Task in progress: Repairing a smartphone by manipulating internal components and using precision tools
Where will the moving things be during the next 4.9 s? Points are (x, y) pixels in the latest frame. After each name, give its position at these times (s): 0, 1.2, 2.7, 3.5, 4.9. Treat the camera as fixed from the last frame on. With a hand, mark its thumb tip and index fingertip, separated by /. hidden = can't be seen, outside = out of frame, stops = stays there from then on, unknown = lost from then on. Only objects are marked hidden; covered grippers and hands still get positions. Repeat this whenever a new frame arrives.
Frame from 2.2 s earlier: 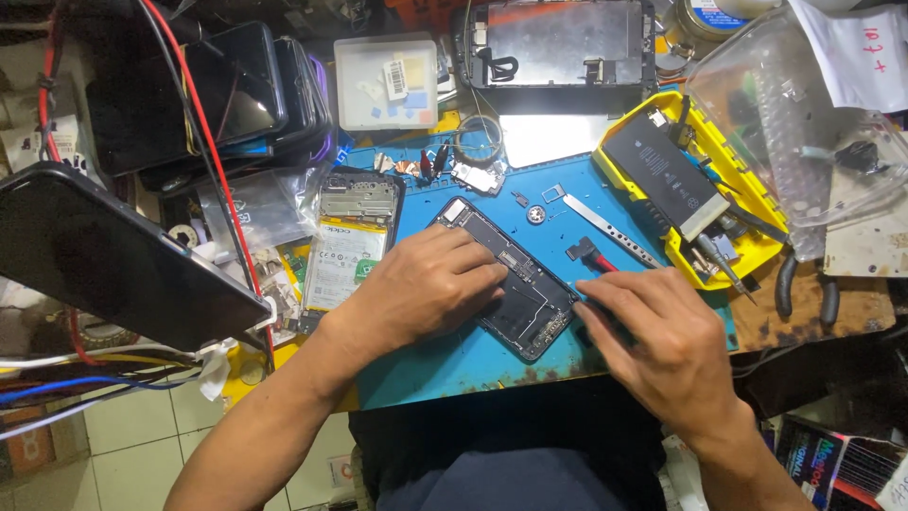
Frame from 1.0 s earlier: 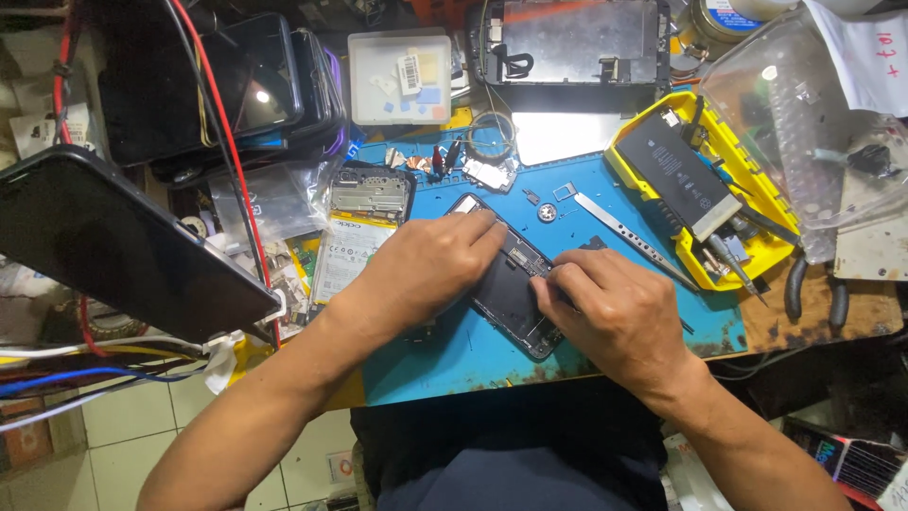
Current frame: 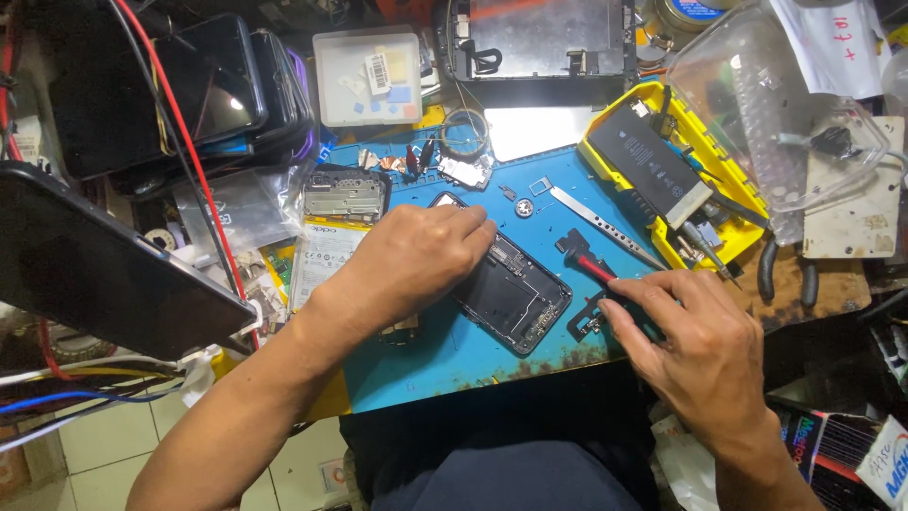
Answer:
opened black smartphone chassis: (499, 280) (503, 280) (496, 280) (489, 279) (479, 271)
black charging port flex cable: (589, 291) (600, 291) (564, 329) (557, 325) (549, 324)
red-handled precision screwdriver: (607, 282) (624, 251) (609, 236) stops
left hand: (470, 237)/(469, 245) (470, 237)/(470, 243) (470, 244)/(479, 248) (479, 244)/(486, 254) (487, 302)/(502, 278)
right hand: (603, 302)/(613, 286) (613, 271)/(610, 275) (549, 305)/(558, 299) (546, 309)/(548, 300) (539, 304)/(545, 300)

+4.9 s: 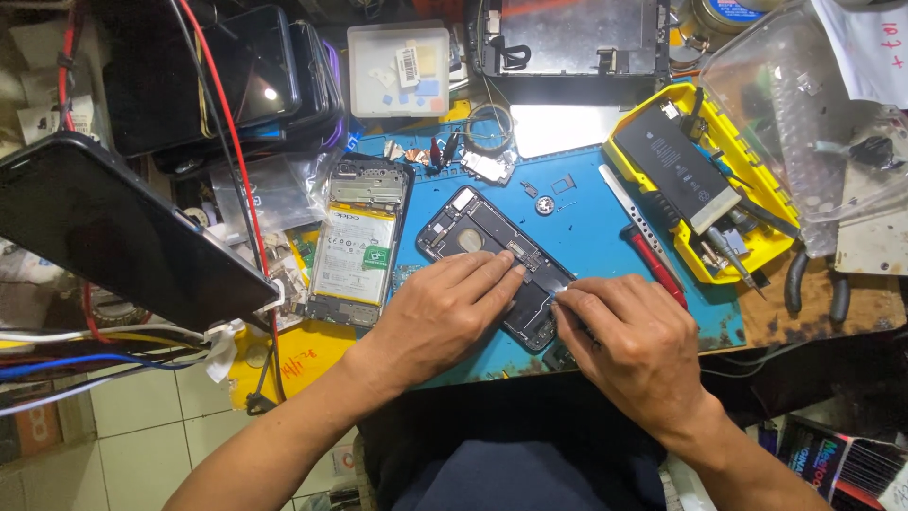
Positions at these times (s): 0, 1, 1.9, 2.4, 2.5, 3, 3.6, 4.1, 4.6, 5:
black charging port flex cable: (563, 321) (551, 323) (530, 322) (527, 318) (527, 317) (535, 319) stops
left hand: (503, 295)/(519, 272) (524, 276)/(508, 281) (518, 274)/(508, 271) (518, 274)/(506, 267) (519, 274)/(510, 267) (523, 273)/(511, 263) (519, 276)/(505, 268) (513, 265)/(502, 266) (514, 270)/(496, 265) (514, 274)/(498, 265)
right hand: (554, 300)/(561, 296) (547, 265)/(557, 268) (539, 274)/(557, 276) stops

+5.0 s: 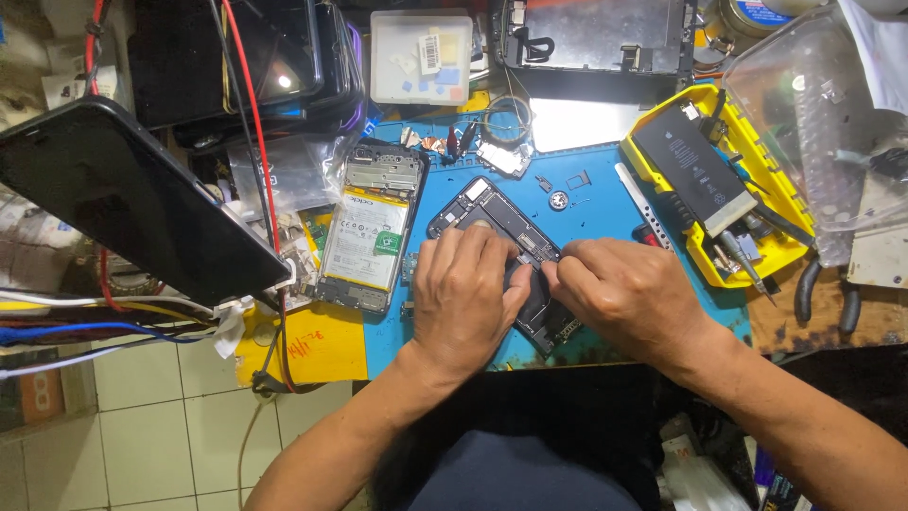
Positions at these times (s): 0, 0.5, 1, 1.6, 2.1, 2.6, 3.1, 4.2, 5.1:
left hand: (525, 267)/(510, 257) (502, 255)/(497, 223) (508, 249)/(494, 205) (517, 249)/(499, 203) (529, 274)/(514, 253) (528, 270)/(513, 257) (527, 266)/(517, 258) (529, 264)/(525, 259) (530, 270)/(528, 261)

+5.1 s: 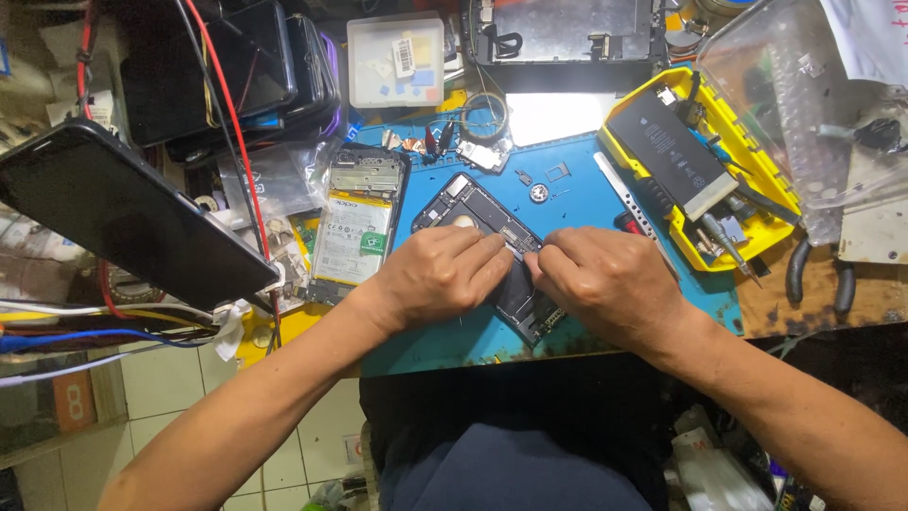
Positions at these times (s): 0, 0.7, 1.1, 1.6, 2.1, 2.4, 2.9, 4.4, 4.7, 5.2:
black charging port flex cable: (538, 305) (539, 305) (540, 304) (532, 296) (535, 291) (533, 291) (524, 291) stops
left hand: (507, 259)/(506, 251) (511, 258)/(507, 252) (506, 258)/(505, 252) (502, 253)/(499, 247) (501, 243)/(488, 257) (505, 247)/(494, 249) (503, 244)/(488, 253) (500, 246)/(491, 247) stops
right hand: (534, 259)/(552, 264) (533, 257)/(553, 264) (533, 258)/(551, 263) (541, 256)/(556, 262) (549, 317)/(555, 288) (551, 316)/(555, 288) (532, 276)/(537, 259) (521, 275)/(530, 249) (523, 278)/(541, 263) (526, 275)/(534, 250)

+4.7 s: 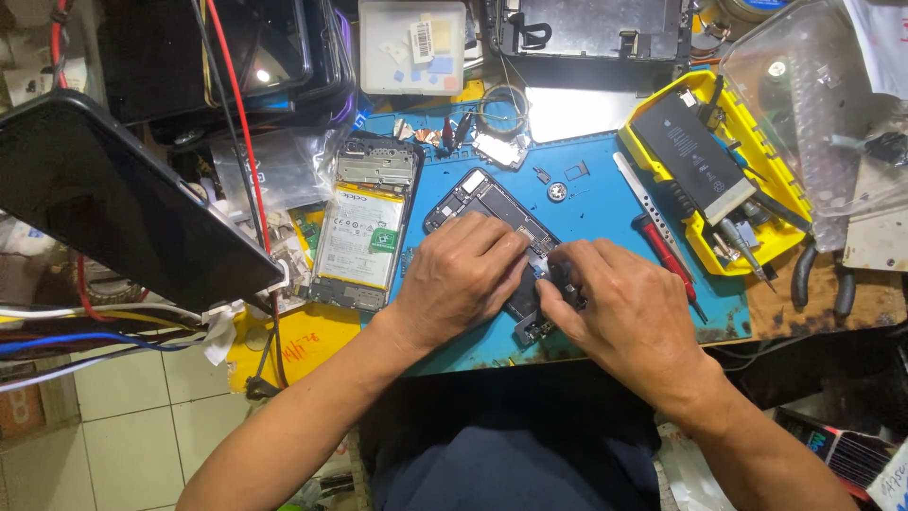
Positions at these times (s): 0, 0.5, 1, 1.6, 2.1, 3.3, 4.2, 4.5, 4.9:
black charging port flex cable: (543, 295) (544, 294) (546, 295) (557, 302) (562, 304) (565, 297) (568, 290) stops
left hand: (524, 252)/(516, 248) (524, 253)/(516, 247) (525, 251)/(515, 247) (536, 242)/(527, 251) (534, 248)/(524, 265) (530, 224)/(517, 233) (514, 249)/(512, 207) (515, 245)/(510, 208) (510, 225)/(517, 187)
right hand: (542, 282)/(561, 267) (546, 279)/(555, 254) (546, 277)/(557, 254) (555, 279)/(575, 282) (550, 278)/(589, 292) (560, 277)/(578, 271) (555, 265)/(569, 263) (561, 263)/(571, 257) (513, 327)/(556, 239)

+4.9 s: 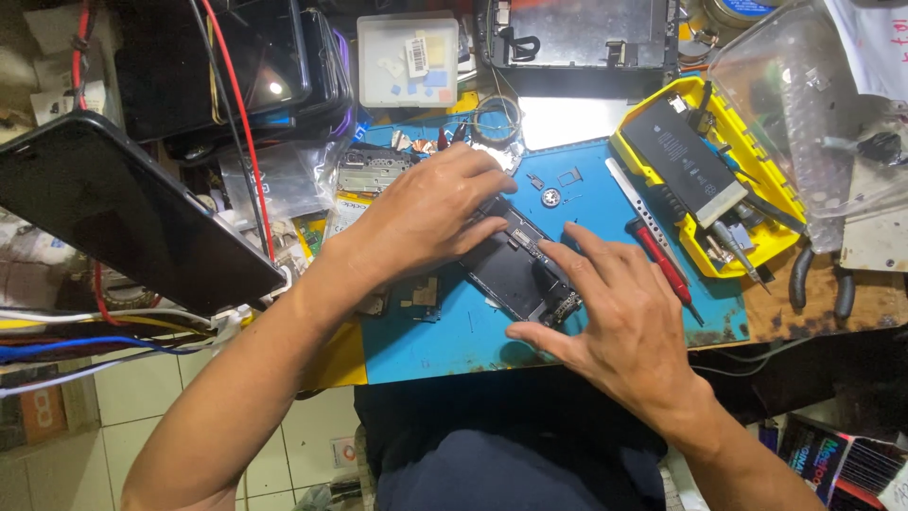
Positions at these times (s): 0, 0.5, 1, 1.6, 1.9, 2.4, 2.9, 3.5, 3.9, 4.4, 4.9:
opened black smartphone chassis: (511, 258) (518, 253) (523, 224) (509, 199) (506, 197) (498, 192) (495, 192) (493, 194) (494, 193) stops
black charging port flex cable: (558, 290) (574, 279) hidden hidden hidden hidden hidden hidden hidden hidden hidden
left hand: (504, 229)/(510, 192) (506, 233)/(498, 201) (508, 194)/(518, 175) (490, 175)/(496, 147) (489, 175)/(495, 147) (479, 168)/(483, 143) (479, 166)/(485, 139) (484, 170)/(488, 140) (489, 181)/(488, 139) (489, 174)/(485, 142) (494, 180)/(490, 141)
right hand: (507, 328)/(547, 242) (549, 304)/(552, 238) (534, 234)/(528, 175) (515, 196)/(507, 151) (516, 192)/(510, 153) (510, 189)/(505, 190) (511, 184)/(507, 181) (507, 186)/(525, 198) (515, 180)/(518, 183) (514, 185)/(507, 170) (518, 170)/(519, 154)

